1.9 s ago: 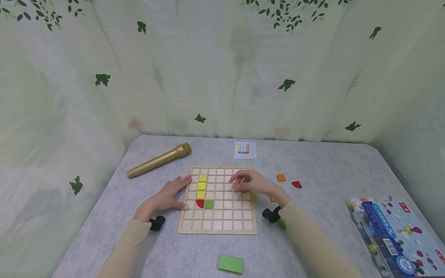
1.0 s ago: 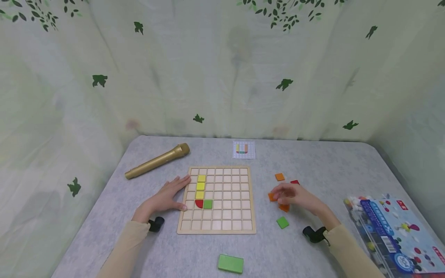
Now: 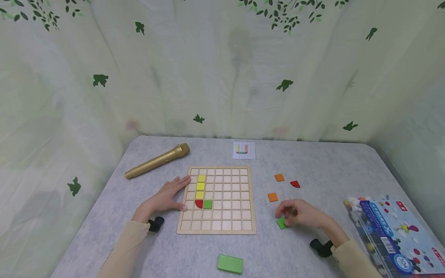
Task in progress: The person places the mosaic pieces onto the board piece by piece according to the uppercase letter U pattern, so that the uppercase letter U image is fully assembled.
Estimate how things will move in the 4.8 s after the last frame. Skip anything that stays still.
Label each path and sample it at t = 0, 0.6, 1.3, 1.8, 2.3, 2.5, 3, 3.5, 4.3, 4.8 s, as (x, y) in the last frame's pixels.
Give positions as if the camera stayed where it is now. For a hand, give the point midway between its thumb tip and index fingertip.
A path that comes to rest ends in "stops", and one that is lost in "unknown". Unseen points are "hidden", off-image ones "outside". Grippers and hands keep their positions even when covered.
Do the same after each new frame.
green square tile: (282, 223) (282, 224) (272, 212) (251, 204) (226, 203) (221, 203) stops
right hand: (273, 219) (274, 221) (264, 209) (243, 201) (220, 199) (215, 199) (212, 200) (212, 201) (255, 180) (283, 174)

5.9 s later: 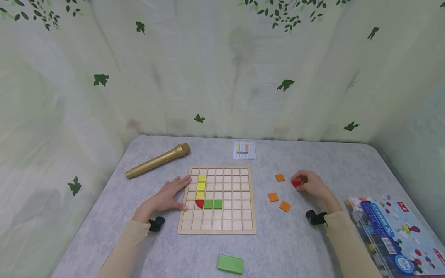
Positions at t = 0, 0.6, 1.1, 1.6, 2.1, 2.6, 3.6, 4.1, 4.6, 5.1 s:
red quarter-circle tile: (296, 184) (281, 184) (258, 189) (239, 196) (228, 204) stops
right hand: (288, 184) (273, 183) (251, 186) (230, 192) (219, 199) (219, 201) (252, 187) (267, 188) (267, 194) (266, 197)

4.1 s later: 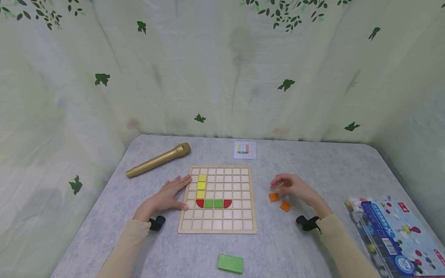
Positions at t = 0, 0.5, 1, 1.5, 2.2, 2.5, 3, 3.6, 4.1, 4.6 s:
orange square tile: (274, 197) (274, 197) (274, 197) (269, 195) (244, 190) (234, 191) (228, 194) stops
right hand: (267, 188) (267, 194) (266, 197) (261, 192) (236, 186) (226, 187) (220, 191) (220, 192) (235, 185) (261, 187)

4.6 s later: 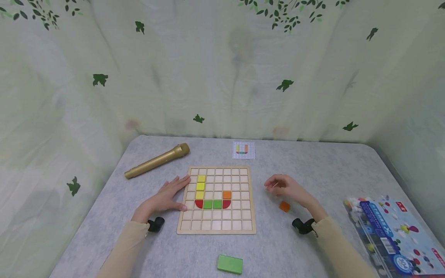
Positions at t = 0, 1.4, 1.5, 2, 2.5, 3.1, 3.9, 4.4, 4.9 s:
orange square tile: (284, 206) (285, 207) (284, 206) (273, 200) (253, 190) (233, 187) (227, 187) stops
right hand: (260, 188) (277, 205) (277, 205) (265, 196) (246, 187) (226, 183) (220, 183) (221, 183) (244, 173)

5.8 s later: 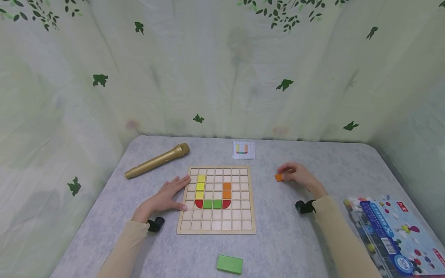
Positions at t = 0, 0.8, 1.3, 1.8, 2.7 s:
orange square tile: (280, 178) (280, 179) (263, 177) (237, 177) hidden
right hand: (273, 174) (274, 177) (256, 175) (231, 174) unknown

